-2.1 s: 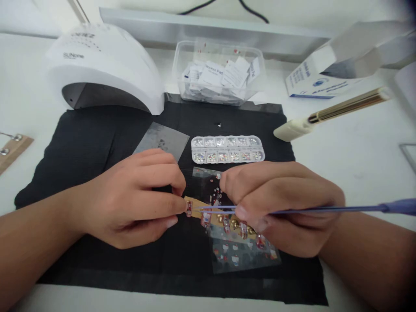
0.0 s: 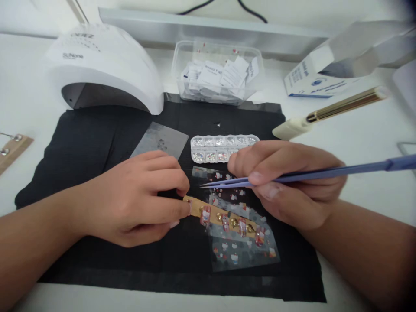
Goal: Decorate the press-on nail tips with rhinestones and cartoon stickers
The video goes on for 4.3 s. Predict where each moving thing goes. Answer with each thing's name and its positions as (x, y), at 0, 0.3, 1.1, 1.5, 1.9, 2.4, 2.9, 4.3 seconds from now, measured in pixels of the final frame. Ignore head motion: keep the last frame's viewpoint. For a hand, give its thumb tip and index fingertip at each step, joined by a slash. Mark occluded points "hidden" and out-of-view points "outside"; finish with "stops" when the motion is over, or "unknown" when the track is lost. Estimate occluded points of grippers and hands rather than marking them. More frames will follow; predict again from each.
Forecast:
purple tweezers: (306, 175) (305, 166) (307, 159) (307, 157) (297, 154) (302, 149) (318, 139) (345, 131)
clear rhinestone compartment case: (226, 149) (226, 149) (226, 149) (226, 149) (226, 149) (226, 149) (226, 149) (235, 143)
left hand: (174, 213)/(186, 216) (175, 213)/(184, 216) (169, 211)/(188, 208) (170, 205)/(183, 205) (171, 196)/(177, 195) (166, 174)/(163, 184) (165, 156)/(168, 161) (206, 163)/(212, 143)
right hand: (253, 187)/(256, 193) (257, 182)/(259, 185) (257, 177)/(254, 173) (253, 175)/(252, 170) (247, 166)/(246, 161) (252, 152)/(256, 153) (276, 133)/(278, 119) (300, 138)/(299, 120)

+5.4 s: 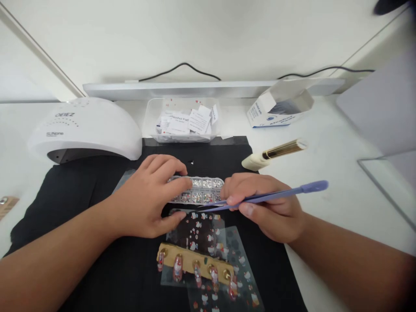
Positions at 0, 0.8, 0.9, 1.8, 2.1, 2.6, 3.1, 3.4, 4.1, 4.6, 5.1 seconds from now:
purple tweezers: (261, 198) (245, 191) (247, 191) (250, 194) (248, 197) (250, 196) (260, 203) (256, 202) (256, 208) stops
left hand: (181, 208)/(189, 188) (194, 205)/(193, 197) (193, 205)/(191, 197) (197, 203)/(198, 195) (194, 200)/(196, 195) (190, 189)/(197, 191) (186, 192)/(197, 190) stops
right hand: (239, 204)/(228, 206) (234, 199)/(224, 201) (233, 199)/(223, 201) (235, 204)/(229, 212) (235, 208)/(229, 214) (234, 206)/(227, 213) (231, 203)/(222, 209) (227, 203)/(218, 208) (226, 204)/(214, 207) stops

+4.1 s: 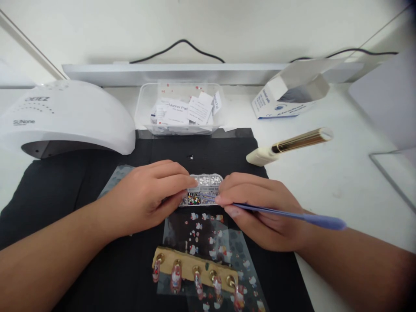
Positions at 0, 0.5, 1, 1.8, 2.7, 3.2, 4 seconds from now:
purple tweezers: (268, 211) (268, 214) (267, 213) (275, 213) (298, 203) (278, 215) hidden
tiny silver rhinestone: hidden hidden hidden hidden (195, 205) (201, 225) (195, 272)
left hand: (183, 190)/(198, 187) (184, 190)/(198, 187) (184, 191)/(197, 187) (183, 190)/(197, 188) (176, 193)/(191, 201) (194, 201)/(194, 202) (193, 203)/(194, 201)
right hand: (230, 205)/(217, 209) (229, 205)/(216, 209) (229, 206)/(216, 210) (234, 207)/(222, 211) (259, 209)/(245, 211) (257, 223)/(247, 222) (283, 271)/(273, 279)

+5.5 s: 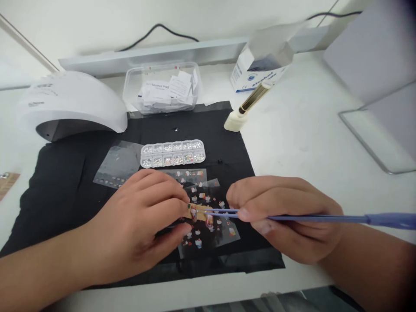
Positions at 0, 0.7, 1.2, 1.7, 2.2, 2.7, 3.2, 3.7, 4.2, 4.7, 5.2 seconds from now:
purple tweezers: (306, 218) (360, 242) (359, 250) (358, 251) (357, 255) (354, 253) (354, 254) (352, 253) (354, 255) (352, 255) (356, 257)
tiny silver rhinestone: (205, 211) (225, 225) (226, 225) (228, 222) hidden hidden hidden hidden hidden hidden hidden
left hand: (185, 219)/(190, 216) (197, 231)/(204, 230) (205, 229)/(212, 227) (205, 225)/(211, 223) (206, 225)/(216, 223) (208, 224)/(216, 221) (208, 224)/(215, 218) (209, 222)/(216, 218) stops
right hand: (255, 218)/(240, 225) (284, 232)/(273, 243) (279, 235)/(269, 247) (276, 231)/(269, 245) (274, 229)/(266, 246) (273, 226)/(267, 247) (274, 227)/(260, 236) (271, 227)/(256, 236) (273, 230)/(267, 241) (270, 229)/(259, 240) (270, 228)/(259, 240)

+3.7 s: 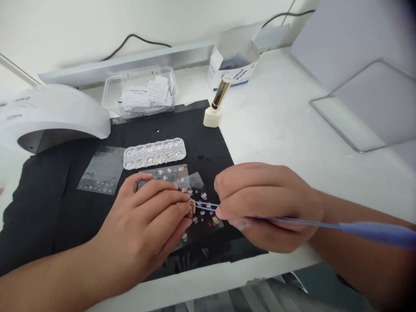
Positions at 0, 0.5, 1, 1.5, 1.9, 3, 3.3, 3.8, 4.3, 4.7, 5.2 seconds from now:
purple tweezers: (296, 221) (297, 222) (297, 223) (300, 224) (299, 223) (291, 217) (296, 218) (305, 210) (322, 179) (323, 177) (266, 222)
left hand: (188, 214)/(194, 209) (187, 213)/(193, 209) (187, 213)/(192, 209) (186, 213)/(192, 208) (186, 213)/(193, 208) (187, 214)/(189, 208) (187, 214)/(191, 207) (189, 214)/(191, 206) (189, 214)/(193, 208) (190, 219)/(192, 209) (185, 225)/(191, 216)
right hand: (232, 208)/(222, 219) (233, 211)/(230, 222) (232, 210)/(225, 223) (231, 210)/(226, 223) (229, 211)/(222, 222) (229, 209)/(219, 219) (235, 211)/(228, 223) (249, 195)/(240, 212) (250, 170)/(253, 186) (250, 169)/(245, 183) (229, 214)/(214, 212)

